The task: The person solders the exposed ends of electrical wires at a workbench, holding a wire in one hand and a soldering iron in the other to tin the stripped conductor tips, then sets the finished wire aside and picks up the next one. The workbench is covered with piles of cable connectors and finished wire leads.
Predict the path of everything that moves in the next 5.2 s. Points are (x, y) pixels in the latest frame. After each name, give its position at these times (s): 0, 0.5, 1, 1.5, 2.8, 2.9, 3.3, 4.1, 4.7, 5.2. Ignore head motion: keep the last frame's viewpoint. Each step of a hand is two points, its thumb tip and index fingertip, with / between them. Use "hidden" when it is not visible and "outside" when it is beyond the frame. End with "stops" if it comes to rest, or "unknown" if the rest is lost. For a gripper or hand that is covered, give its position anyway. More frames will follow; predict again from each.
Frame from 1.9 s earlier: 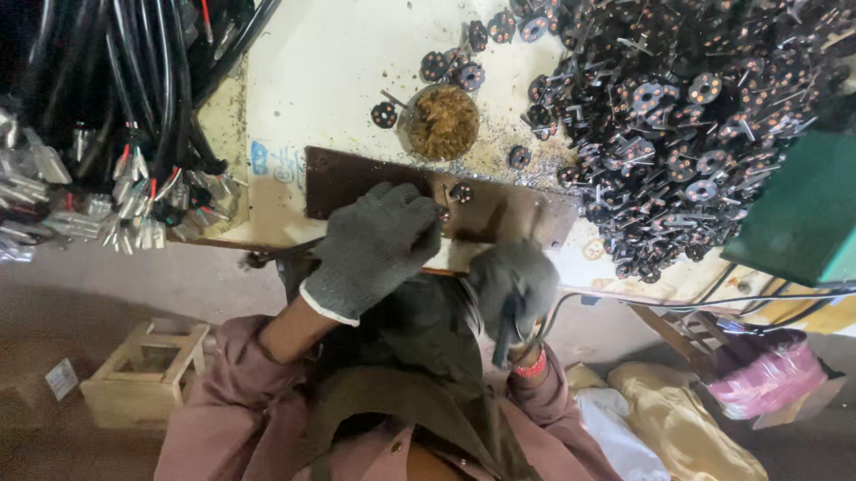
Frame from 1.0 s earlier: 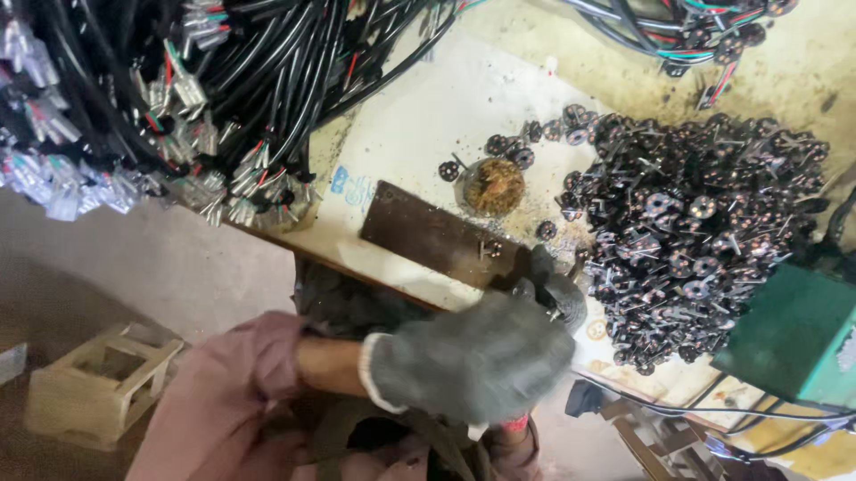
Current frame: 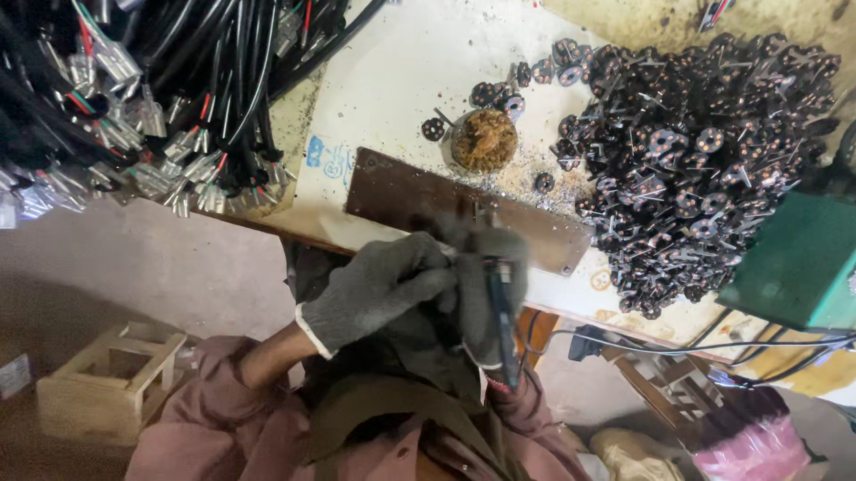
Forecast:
soldering iron: (499, 307) (516, 293) (518, 312) (517, 313) (541, 291) (523, 282) (511, 273) (507, 315) (497, 314) (506, 312)
black cable with coloured wires: (435, 254) (444, 261) (443, 271) (436, 274) (411, 217) (421, 180) (412, 202) (330, 259) stops
small black contact disc: (481, 214) (481, 214) (481, 214) (481, 214) (481, 214) (481, 214) (477, 219) (464, 223) stops
left hand: (435, 286)/(431, 269) (437, 272)/(434, 255) (428, 275)/(432, 253) (435, 285)/(440, 265) (438, 210)/(428, 202) (441, 173)/(433, 159) (433, 200)/(425, 188) (447, 240)/(442, 236) stops
right hand: (475, 270)/(472, 253) (460, 276)/(503, 248) (478, 286)/(496, 263) (458, 288)/(497, 263) (501, 250)/(540, 251) (483, 246)/(521, 241) (467, 244)/(505, 234) (482, 290)/(495, 278) (471, 291)/(484, 278) (478, 289)/(489, 273)

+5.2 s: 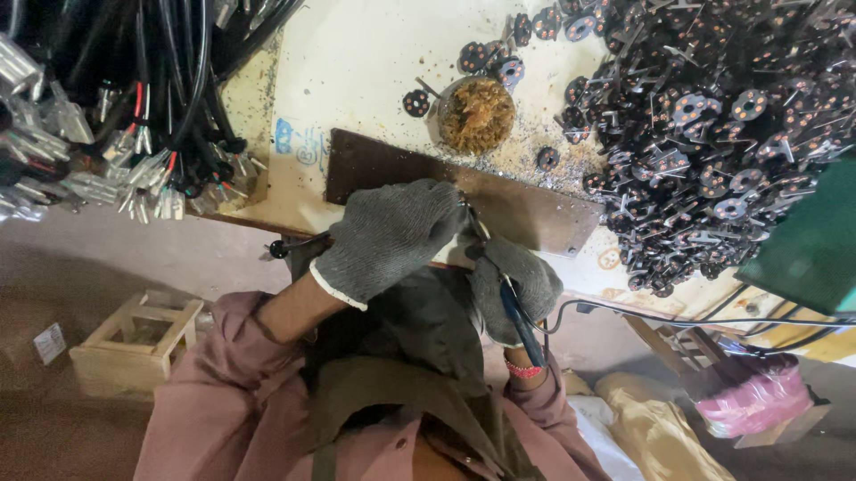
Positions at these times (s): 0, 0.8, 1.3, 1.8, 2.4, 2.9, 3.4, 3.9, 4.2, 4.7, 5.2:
soldering iron: (508, 287) (497, 285) (499, 290) (573, 328) (522, 264) (459, 284) (509, 288) (520, 284) (518, 279) (511, 301) (511, 305)
black cable with coloured wires: (321, 240) (321, 240) (322, 241) (306, 241) (323, 246) (322, 250) (450, 245) (440, 244) (439, 239) (444, 243) (448, 256)
small black contact disc: (460, 199) (460, 199) (460, 199) (442, 211) (453, 216) (453, 212) (453, 209) (446, 205) (448, 207) (452, 236) (462, 249)
left hand: (449, 215)/(441, 210) (448, 219)/(441, 212) (446, 222)/(438, 217) (435, 221)/(432, 217) (443, 233)/(433, 224) (446, 221)/(433, 215) (453, 221)/(437, 216) (438, 249)/(438, 234) (442, 246)/(438, 234) (438, 255)/(442, 246) (443, 269)/(443, 272)
right hand: (479, 263)/(491, 247) (468, 268)/(480, 250) (474, 271)/(488, 251) (589, 309)/(554, 271) (492, 225)/(512, 219) (426, 268)/(449, 252) (456, 261)/(501, 243) (487, 259)/(518, 230) (464, 249)/(507, 231) (470, 271)/(492, 284) (465, 260)/(479, 283)

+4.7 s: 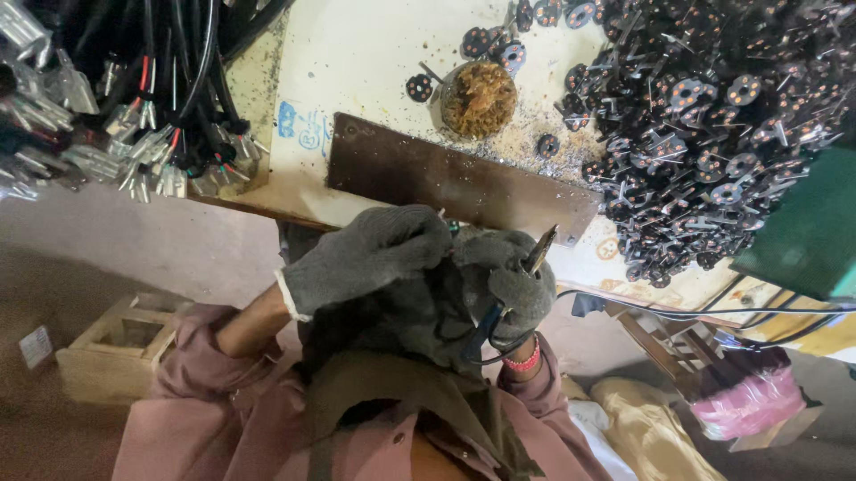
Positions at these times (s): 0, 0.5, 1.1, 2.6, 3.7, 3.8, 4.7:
soldering iron: (511, 291) (511, 294) (520, 270) (501, 255) (520, 298) (504, 300) (499, 291)
black cable with coloured wires: (444, 234) (448, 247) (435, 240) (452, 231) (326, 234) stops
small black contact disc: (452, 226) (462, 239) (457, 208) (466, 205) stops
left hand: (438, 245)/(441, 237) (443, 260)/(443, 264) (449, 245)/(452, 234) (447, 233)/(447, 217) (453, 217)/(454, 187) (453, 217)/(452, 192) (456, 219)/(459, 201)
right hand: (469, 263)/(492, 275) (465, 250)/(479, 272) (479, 247)/(523, 224) (455, 228)/(488, 211) (484, 244)/(493, 234) (486, 260)/(492, 249) (474, 269)/(490, 258)

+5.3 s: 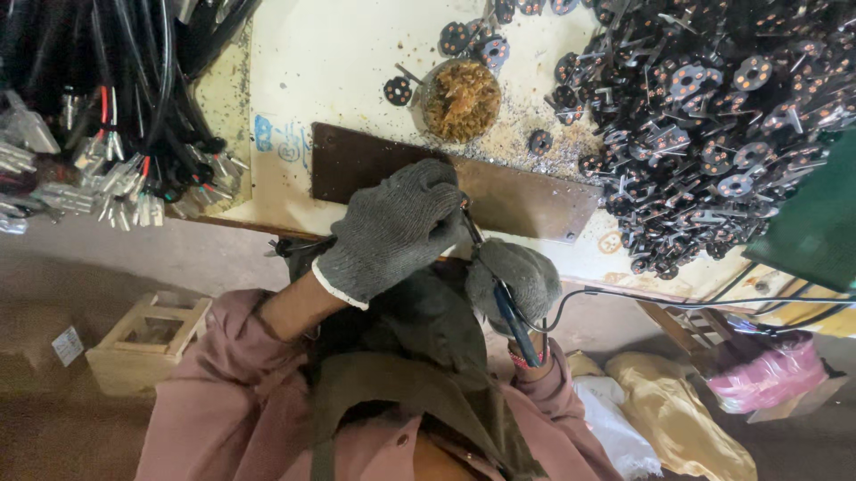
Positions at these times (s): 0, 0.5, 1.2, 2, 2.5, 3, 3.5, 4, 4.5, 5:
soldering iron: (500, 287) (501, 286) (497, 292) (582, 290) (510, 262) (524, 272) (542, 262) (538, 245) (589, 270) (513, 277)
black cable with coloured wires: (321, 242) (320, 244) (322, 245) (293, 244) (295, 244) (323, 247) (413, 237) hidden hidden hidden
black cable with coloured wires: hidden hidden hidden hidden hidden hidden hidden hidden (459, 255) (412, 230)
small black contact disc: (463, 202) (462, 204) (460, 206) (423, 196) (427, 195) (460, 206) (487, 243) hidden hidden hidden
left hand: (457, 219)/(451, 204) (454, 220)/(446, 206) (452, 226)/(446, 212) (413, 208)/(409, 196) (416, 210)/(412, 197) (448, 223)/(447, 209) (406, 246)/(417, 203) (310, 126)/(304, 89) (405, 283)/(427, 242) (416, 240)/(416, 223)
right hand: (477, 264)/(493, 255) (473, 268)/(492, 253) (474, 267)/(490, 257) (545, 249)/(544, 251) (500, 246)/(492, 207) (507, 241)/(514, 226) (526, 218)/(546, 217) (520, 211)/(544, 202) (530, 223)/(548, 206) (492, 230)/(505, 231)

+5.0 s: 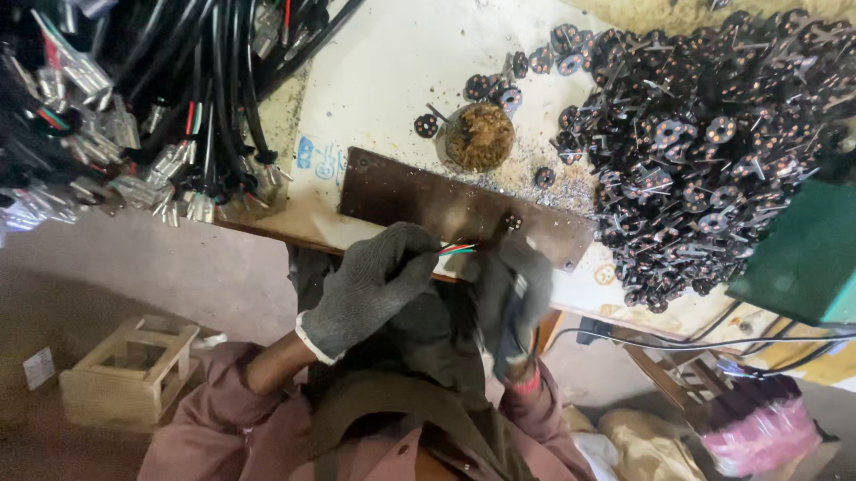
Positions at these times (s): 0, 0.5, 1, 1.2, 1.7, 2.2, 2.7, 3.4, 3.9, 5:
soldering iron: (515, 305) (531, 300) (541, 300) (532, 304) (521, 283) (499, 276) (507, 312) (503, 310) (495, 310) (595, 337)
black cable with coloured wires: (425, 254) (445, 277) (450, 278) (440, 281) (423, 166) (406, 225) (326, 260) (329, 258) (328, 255) (323, 255)
small black contact disc: (511, 223) (511, 223) (511, 223) (511, 223) (503, 231) (467, 228) (463, 223) (463, 223) (463, 223) (455, 226)
left hand: (428, 263)/(428, 248) (458, 276)/(456, 255) (465, 289)/(467, 267) (464, 283)/(465, 271) (453, 162)/(445, 149) (427, 226)/(423, 214) (444, 235)/(441, 232) (453, 237)/(449, 230) (451, 239)/(448, 231) (442, 241)/(449, 230)
right hand: (496, 260)/(509, 261) (472, 276)/(491, 262) (482, 279)/(503, 260) (486, 272)/(529, 252) (486, 242)/(524, 240) (461, 246)/(495, 238) (483, 295)/(496, 275) (476, 287)/(489, 268) (473, 282)/(485, 269) (602, 330)/(575, 294)

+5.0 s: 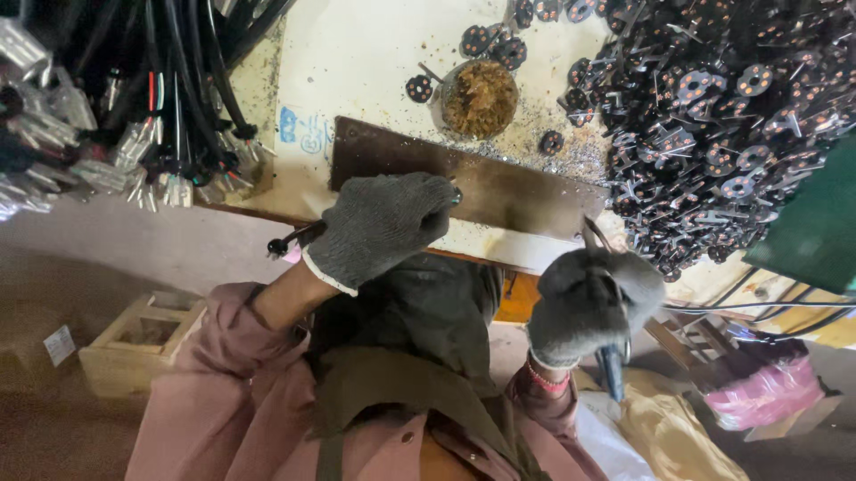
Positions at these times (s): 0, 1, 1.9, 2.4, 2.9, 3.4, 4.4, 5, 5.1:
soldering iron: (605, 307) (465, 283) (526, 262) (529, 259) (538, 269) (539, 262) (503, 252) (527, 249) (523, 290)
black cable with coloured wires: (316, 231) (327, 241) (441, 220) (441, 217) (404, 198) (404, 142) (444, 232) (329, 238) (329, 238)
small black contact disc: (455, 195) (458, 197) (463, 186) (468, 184) (434, 138) (426, 72) (473, 194) (469, 199) (469, 200)
left hand: (442, 212)/(449, 200) (448, 205)/(436, 201) (444, 230)/(443, 214) (452, 225)/(447, 217) (428, 184)/(425, 167) (424, 138)/(417, 125) (462, 232)/(465, 214) (461, 205)/(451, 197) (460, 207)/(450, 201)
right hand: (612, 300)/(583, 263) (442, 260)/(460, 243) (470, 231)/(495, 210) (468, 226)/(517, 199) (485, 231)/(540, 221) (497, 222)/(540, 214) (466, 222)/(493, 200) (491, 239)/(504, 222) (500, 255)/(501, 242)

